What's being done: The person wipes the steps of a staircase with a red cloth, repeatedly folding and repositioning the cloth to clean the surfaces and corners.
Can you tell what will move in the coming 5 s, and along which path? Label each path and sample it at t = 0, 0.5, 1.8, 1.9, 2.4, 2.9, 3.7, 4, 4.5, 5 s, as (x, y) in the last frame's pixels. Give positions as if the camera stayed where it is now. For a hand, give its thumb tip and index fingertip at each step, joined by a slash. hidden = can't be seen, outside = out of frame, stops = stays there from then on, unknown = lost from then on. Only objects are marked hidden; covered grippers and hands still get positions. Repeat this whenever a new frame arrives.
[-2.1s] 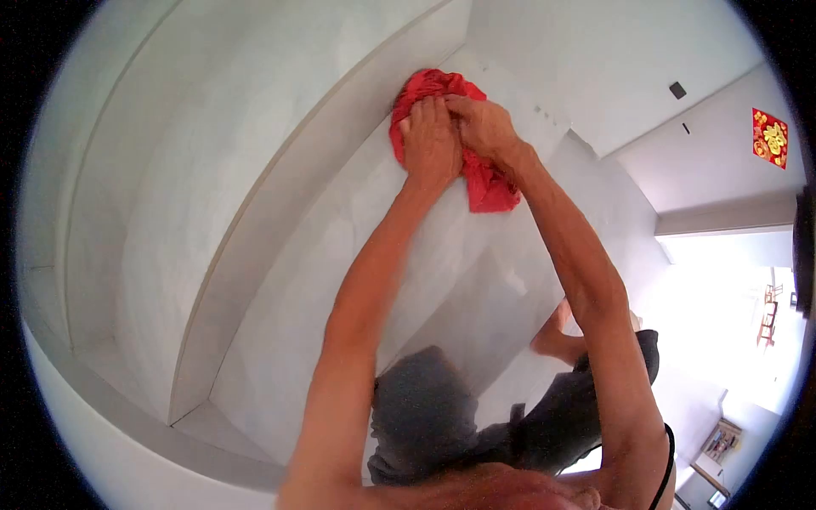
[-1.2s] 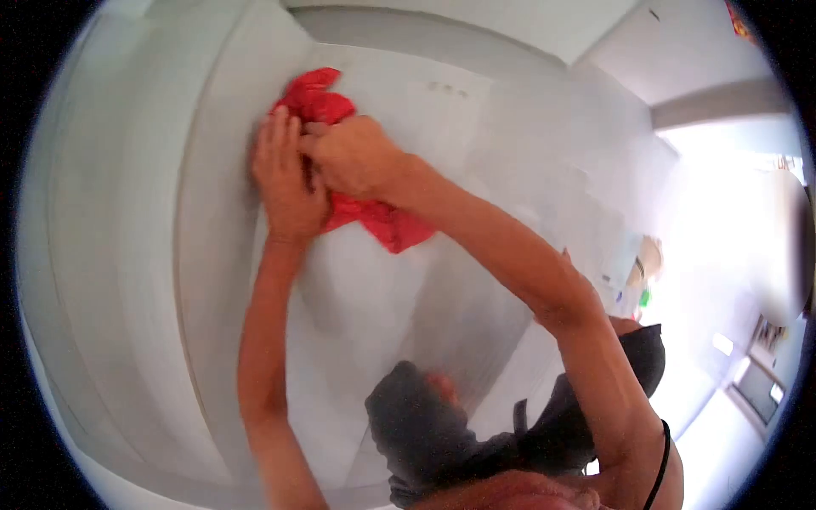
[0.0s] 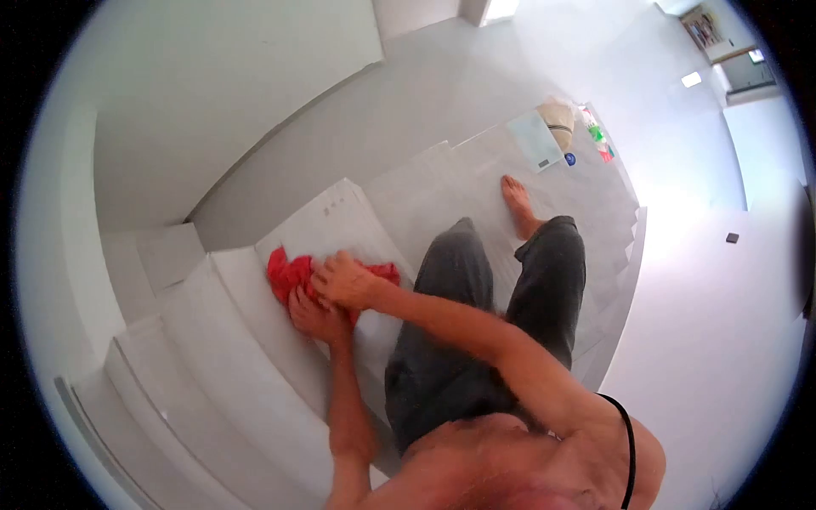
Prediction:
red cloth: (300, 274) (306, 287) (290, 255) (290, 254) (300, 262) stops
left hand: (322, 292)/(302, 285) (352, 295)/(330, 278) (352, 245)/(344, 224) (354, 244)/(345, 232) (349, 231)/(351, 228) (357, 239)/(353, 240) (353, 231)/(351, 239) (349, 229)/(349, 238) (331, 203)/(330, 211) (343, 223)/(340, 233)
right hand: (332, 293)/(321, 277) (375, 294)/(375, 274) (352, 235)/(352, 232) (355, 231)/(359, 228) (371, 219)/(375, 218) (376, 229)/(380, 225) (369, 223)/(379, 221) (365, 219)/(374, 217) (348, 191)/(354, 192) (356, 212)/(364, 215)

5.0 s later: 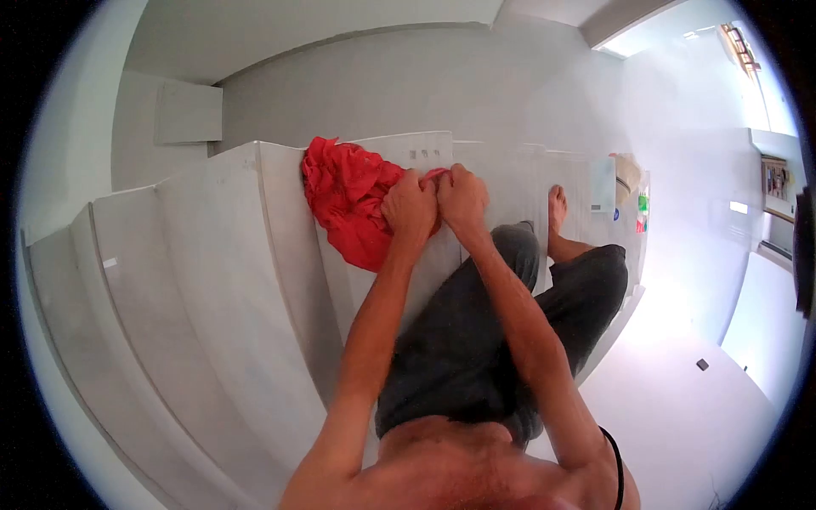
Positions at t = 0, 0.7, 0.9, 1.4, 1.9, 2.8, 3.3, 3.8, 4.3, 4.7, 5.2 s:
left hand: (428, 180)/(417, 187) (423, 171)/(415, 177) (422, 161)/(414, 167) (424, 159)/(414, 166) (429, 165)/(416, 172) (427, 156)/(416, 164) (431, 153)/(417, 161) (429, 155)/(416, 163) (427, 154)/(415, 163) (425, 150)/(412, 158) (428, 158)/(417, 166)
right hand: (447, 175)/(451, 181) (445, 163)/(450, 169) (444, 160)/(449, 166) (444, 151)/(448, 157) (448, 161)/(453, 168) (442, 152)/(449, 157) (446, 152)/(452, 160) (442, 153)/(448, 160) (444, 144)/(449, 154) (441, 141)/(447, 149) (447, 158)/(452, 166)

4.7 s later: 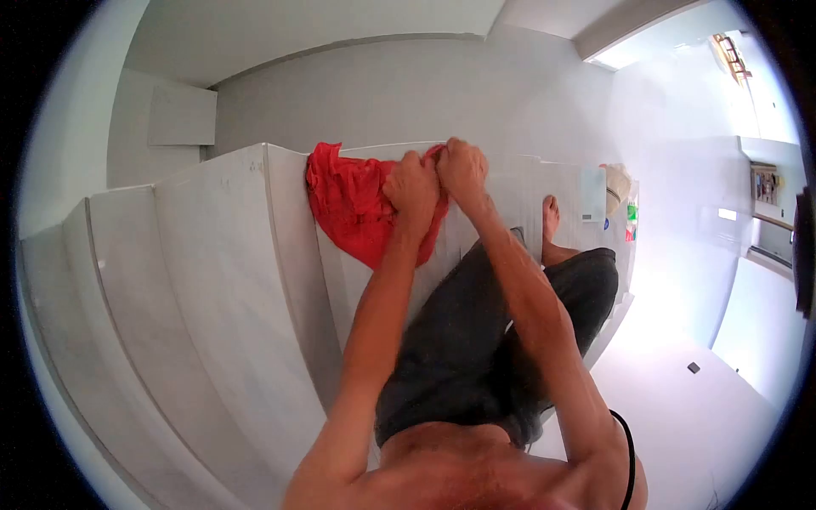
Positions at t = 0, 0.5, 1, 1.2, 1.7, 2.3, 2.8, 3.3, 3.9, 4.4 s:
left hand: (429, 158)/(416, 165) (432, 166)/(421, 174) (434, 171)/(422, 180) (430, 164)/(419, 172) (435, 174)/(422, 180) (428, 156)/(418, 161) (444, 188)/(441, 175) (447, 187)/(446, 166) (424, 213)/(415, 206) (435, 185)/(421, 181)
right hand: (445, 150)/(449, 158) (449, 166)/(454, 174) (449, 169)/(452, 176) (446, 161)/(450, 169) (452, 172)/(457, 182) (452, 152)/(455, 161) (465, 182)/(458, 179) (468, 202)/(460, 194) (457, 202)/(441, 201) (445, 180)/(452, 183)

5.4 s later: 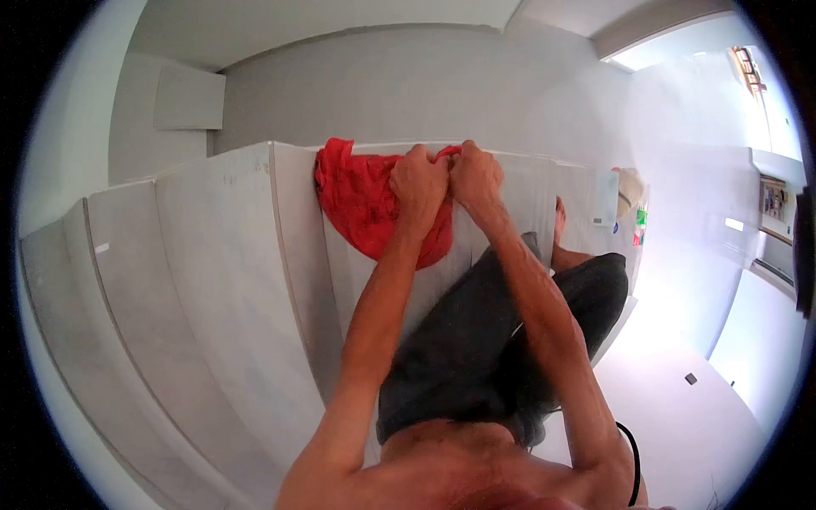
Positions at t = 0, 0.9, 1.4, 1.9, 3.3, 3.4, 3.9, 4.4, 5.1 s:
left hand: (448, 155)/(430, 159) (456, 182)/(439, 184) (446, 155)/(431, 159) (453, 147)/(436, 153) (434, 160)/(421, 165) (438, 170)/(425, 175) (442, 169)/(431, 177) (437, 160)/(425, 168) (436, 157)/(424, 167)
right hand: (458, 158)/(467, 159) (466, 181)/(474, 188) (459, 154)/(466, 161) (464, 143)/(473, 153) (449, 158)/(455, 165) (451, 166)/(457, 173) (452, 168)/(460, 177) (448, 159)/(454, 163) (446, 156)/(455, 163)

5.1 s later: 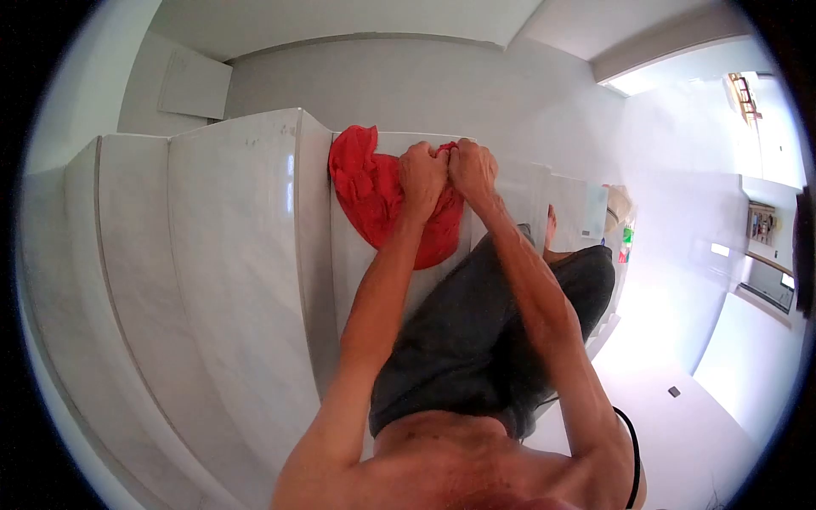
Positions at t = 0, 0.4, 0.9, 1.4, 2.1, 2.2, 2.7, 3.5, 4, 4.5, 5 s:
left hand: (444, 152)/(432, 161) (448, 150)/(432, 159) (451, 156)/(436, 164) (444, 159)/(433, 168) (446, 165)/(434, 176) (445, 153)/(431, 165) (447, 160)/(435, 169) (442, 150)/(430, 162) (443, 159)/(431, 169) (444, 142)/(428, 152) (433, 180)/(427, 180)
right hand: (453, 152)/(460, 160) (454, 149)/(461, 157) (451, 161)/(457, 162) (454, 158)/(458, 166) (451, 169)/(456, 171) (453, 155)/(457, 159) (452, 162)/(458, 171) (452, 148)/(458, 156) (453, 166)/(454, 170) (450, 145)/(453, 150) (453, 184)/(456, 184)

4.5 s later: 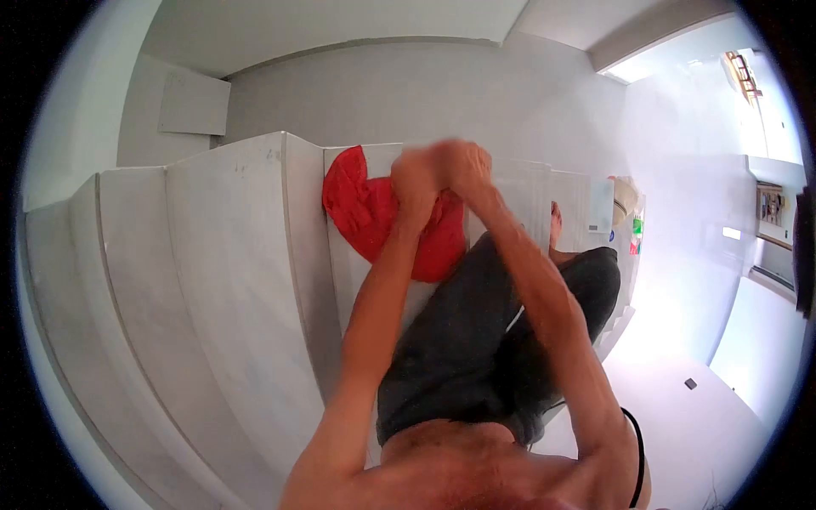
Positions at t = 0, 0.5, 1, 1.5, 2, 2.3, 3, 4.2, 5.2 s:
red cloth: (376, 213) (377, 220) (405, 225) (397, 229) (389, 224) (377, 220) stops
left hand: (436, 151)/(422, 163) (427, 191)/(422, 191) (390, 179)/(398, 196) (438, 193)/(441, 189) (440, 191)/(436, 201) (429, 182)/(414, 188) (425, 167)/(415, 176) (424, 170)/(415, 182) (424, 171)/(413, 183)
right hand: (443, 154)/(448, 158) (449, 193)/(452, 193) (462, 180)/(454, 176) (464, 182)/(453, 173) (452, 185)/(456, 188) (437, 178)/(445, 183) (434, 164)/(443, 171) stops

